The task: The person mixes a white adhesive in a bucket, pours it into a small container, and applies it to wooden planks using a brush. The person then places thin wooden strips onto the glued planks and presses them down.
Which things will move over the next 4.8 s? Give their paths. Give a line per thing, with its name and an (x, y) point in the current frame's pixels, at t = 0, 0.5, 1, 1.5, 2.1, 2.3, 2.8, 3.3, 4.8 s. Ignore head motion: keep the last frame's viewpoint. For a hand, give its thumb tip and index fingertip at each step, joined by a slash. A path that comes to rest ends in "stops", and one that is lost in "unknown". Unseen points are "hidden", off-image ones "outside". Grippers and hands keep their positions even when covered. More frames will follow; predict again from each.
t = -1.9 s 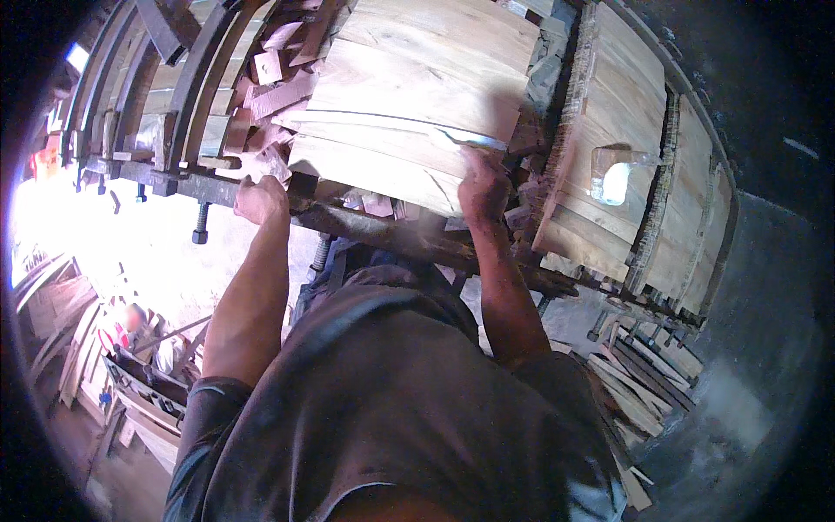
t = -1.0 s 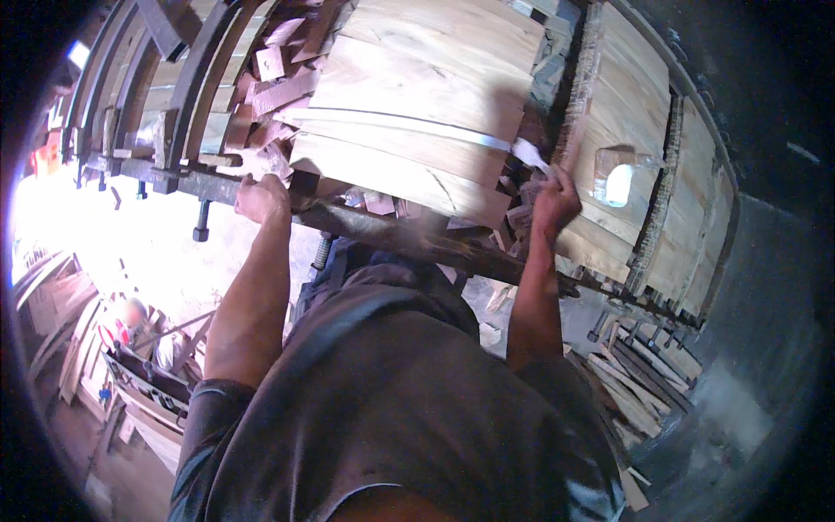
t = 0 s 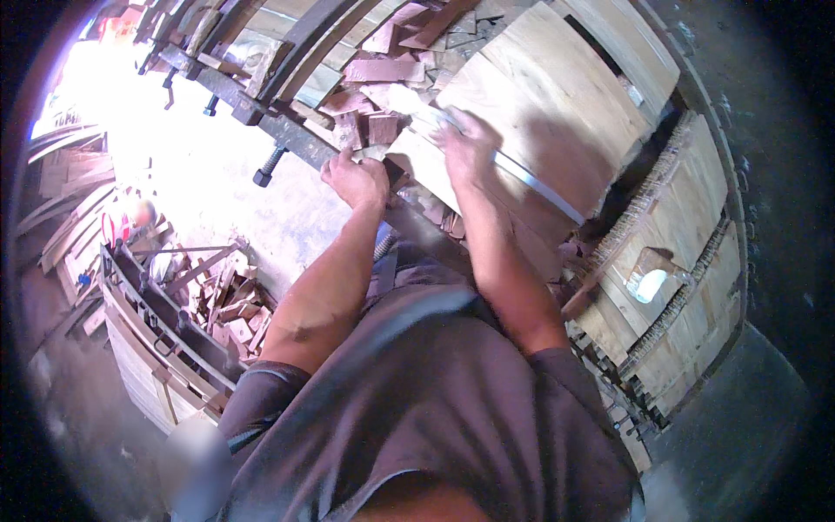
small glue brush: (431, 115) (651, 293) (638, 298) stops
narrow pale wooden plank: (498, 158) (498, 158) (498, 158) (503, 158) (601, 50) stops
narrow pale wooden plank: (594, 65) (594, 65) (594, 65) (594, 65) (594, 65) (594, 65) (585, 74) (588, 74) (514, 148)
left hand: (363, 161)/(351, 149) (347, 152)/(339, 142) (397, 123)/(391, 99) (405, 110)/(404, 86) outside (535, 4)/outside (540, 12)/outside (545, 10)/outside (424, 101)/(439, 73)
right hand: (443, 124)/(447, 109) (645, 315)/(640, 314) (583, 257)/(588, 251) (570, 221)/(578, 214) (649, 124)/(647, 127) (644, 130)/(644, 134) (646, 124)/(647, 131) (648, 128)/(650, 134) (592, 219)/(602, 209)

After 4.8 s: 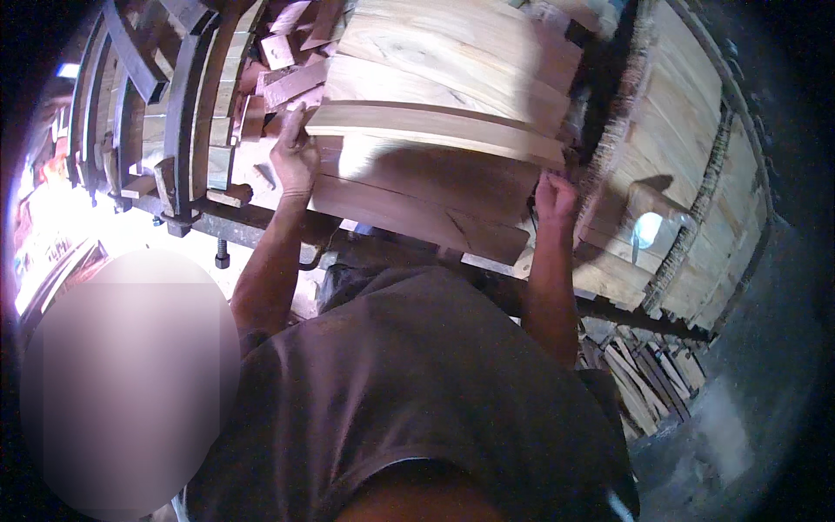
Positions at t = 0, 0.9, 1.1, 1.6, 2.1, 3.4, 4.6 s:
small glue brush: (637, 245) (637, 245) (638, 230) (645, 230) (638, 233) (361, 106) (504, 139)
left hand: (306, 139)/(303, 104) (273, 225)/(265, 208) (273, 212)/(260, 200) (260, 207)/(249, 196) (263, 203)/(256, 197) (290, 217)/(284, 206) (287, 214)/(274, 198)
right hand: (553, 175)/(565, 154) (621, 252)/(631, 250) (619, 248)/(634, 249) (649, 240)/(648, 237) (651, 255)/(646, 253) (381, 92)/(387, 91) (536, 140)/(538, 137)

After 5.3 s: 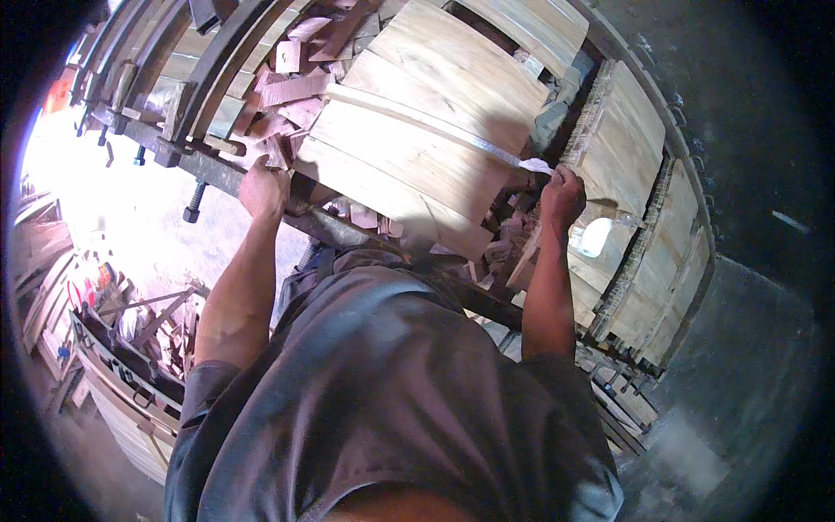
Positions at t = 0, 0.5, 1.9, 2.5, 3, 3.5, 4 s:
small glue brush: (539, 167) (453, 120) (518, 163) (420, 118) (503, 151) (545, 175) (393, 102)
right hand: (557, 171)/(558, 168) (469, 126)/(472, 121) (537, 183)/(540, 174) (439, 143)/(437, 127) (506, 173)/(509, 161) (559, 193)/(562, 187) (402, 111)/(397, 98)

